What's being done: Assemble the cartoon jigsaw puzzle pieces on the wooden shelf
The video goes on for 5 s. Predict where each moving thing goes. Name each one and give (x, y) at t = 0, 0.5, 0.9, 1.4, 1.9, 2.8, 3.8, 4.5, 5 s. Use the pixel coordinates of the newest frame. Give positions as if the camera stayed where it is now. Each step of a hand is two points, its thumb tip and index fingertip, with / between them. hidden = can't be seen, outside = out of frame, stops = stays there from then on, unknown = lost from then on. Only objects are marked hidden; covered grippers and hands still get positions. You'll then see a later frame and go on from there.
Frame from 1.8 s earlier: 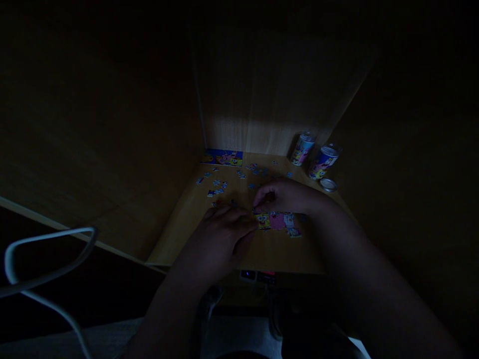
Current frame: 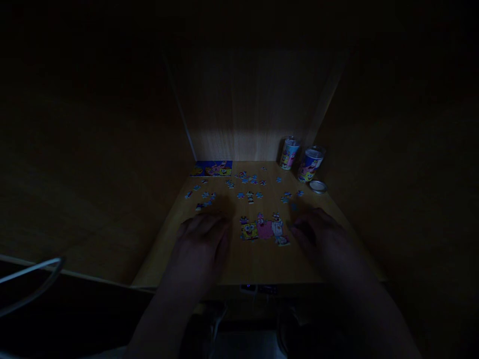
left hand: (227, 232)/(235, 223) (245, 243)/(250, 233) (246, 244)/(253, 233) (245, 245)/(254, 237) (246, 245)/(255, 237) (244, 246)/(254, 236) (245, 247)/(241, 258) (221, 223)/(225, 217) (227, 223)/(230, 221)
right hand: (295, 226)/(296, 229) (296, 227)/(296, 231) (293, 226)/(290, 223) (243, 205)/(243, 204) (241, 212)/(240, 212) (243, 212)/(242, 212) (288, 181)/(292, 198) (276, 226)/(274, 228) (261, 234)/(259, 234)

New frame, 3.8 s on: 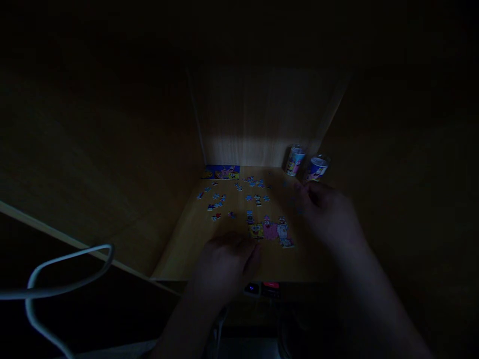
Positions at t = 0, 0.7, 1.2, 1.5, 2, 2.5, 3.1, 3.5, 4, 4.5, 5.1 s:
blue and pink puzzle piece: (232, 214) (235, 217) (238, 219) (242, 219) (245, 220) (245, 220) (244, 220) (243, 220) (243, 219) (244, 220) (262, 230)
left hand: (255, 246)/(251, 256) (232, 223)/(235, 217) (236, 223)/(239, 221) (239, 224)/(241, 221) (242, 224)/(244, 222) (228, 222)/(240, 215) (242, 224)/(244, 218) (242, 224)/(244, 221) (240, 223)/(243, 220) (239, 218)/(241, 221) (260, 232)/(264, 232)
right hand: (296, 186)/(299, 201) (284, 227)/(282, 229) (269, 234)/(267, 234) (269, 234)/(267, 234) (269, 235)/(267, 234) (269, 235)/(267, 235) (268, 236)/(266, 236) (268, 236)/(265, 236) (268, 236)/(266, 236) (268, 237)/(265, 236) (268, 232)/(266, 233)

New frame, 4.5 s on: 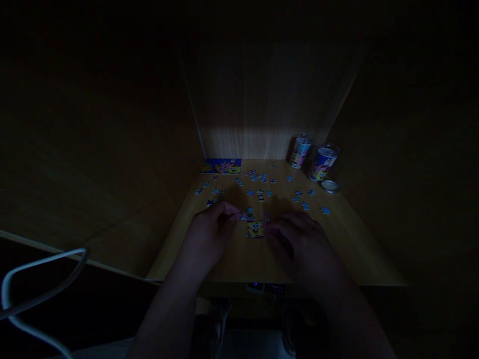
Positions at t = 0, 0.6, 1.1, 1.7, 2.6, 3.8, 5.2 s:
blue and pink puzzle piece: (244, 217) (264, 228) (280, 212) (272, 221) (266, 229) (261, 221) (261, 221)
left hand: (238, 215)/(240, 218) (262, 230)/(266, 230) (256, 235)/(261, 229) (266, 249)/(269, 248) (267, 250)/(271, 249) (213, 215)/(215, 213) (224, 216)/(222, 208)
right hand: (271, 235)/(267, 233) (270, 231)/(268, 231) (286, 217)/(281, 214) (278, 223)/(273, 222) (271, 228)/(267, 232) (295, 219)/(292, 221) (288, 268)/(269, 238)

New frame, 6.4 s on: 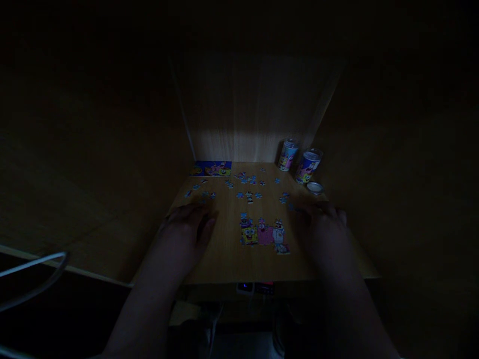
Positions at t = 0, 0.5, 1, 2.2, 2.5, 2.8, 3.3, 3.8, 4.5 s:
left hand: (213, 219)/(211, 215) (213, 218)/(211, 215) (212, 218)/(211, 214) (234, 227)/(238, 222) (231, 224)/(236, 223) (232, 226)/(237, 228) (231, 227)/(236, 227) (231, 228)/(236, 229) (237, 234)/(242, 235)
right hand: (303, 215)/(298, 210) (305, 214)/(304, 210) (306, 214)/(303, 211) (260, 224)/(253, 223) (261, 232)/(247, 231) (257, 239)/(241, 238) (256, 242)/(240, 241) (256, 242)/(240, 240) (290, 220)/(277, 214)

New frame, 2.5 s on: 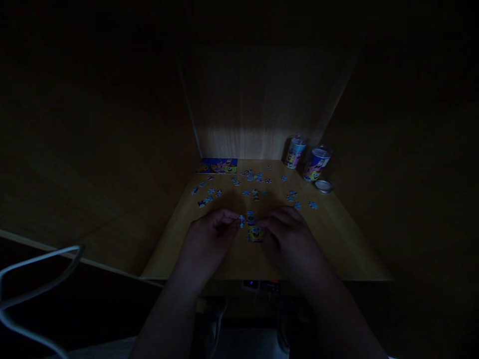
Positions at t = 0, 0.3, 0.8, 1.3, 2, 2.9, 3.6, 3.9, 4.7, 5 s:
left hand: (238, 221)/(242, 220) (239, 223)/(244, 225) (237, 224)/(243, 224) (238, 225)/(243, 226) (244, 231)/(249, 232) (256, 244)/(258, 235) (254, 242)/(258, 234) stops
right hand: (268, 230)/(254, 228) (264, 236)/(248, 235) (263, 240)/(247, 238) (263, 240)/(247, 237) (299, 218)/(285, 212) (307, 214)/(307, 201) (296, 214)/(291, 207) (292, 219)/(285, 220) stops

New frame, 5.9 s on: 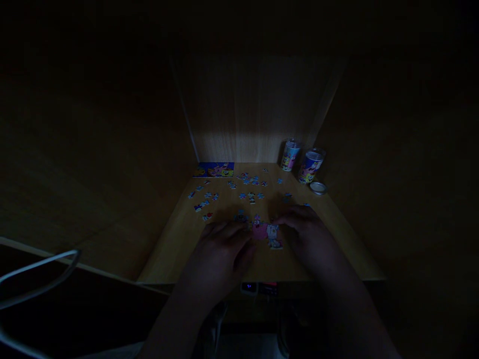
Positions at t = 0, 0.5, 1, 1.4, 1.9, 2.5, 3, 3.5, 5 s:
light blue puzzle piece: (242, 212) (232, 210) (229, 213) stops
pink, white and blue puzzle piece: (264, 183) (264, 183) (264, 183) (263, 184) (263, 185) (267, 189) (259, 210) stops
left hand: (253, 245)/(258, 239) (252, 244)/(260, 235) (253, 244)/(259, 235) (253, 245)/(258, 238) (254, 246)/(257, 242) (254, 247)/(260, 240) (255, 257)/(267, 245) stops
right hand: (288, 227)/(270, 225) (287, 231)/(263, 222) (279, 213)/(271, 212) (259, 183)/(251, 185) (267, 186)/(260, 188) (270, 191)/(266, 191) (260, 209)/(259, 208) (261, 213)/(262, 211) (251, 203)/(249, 203)

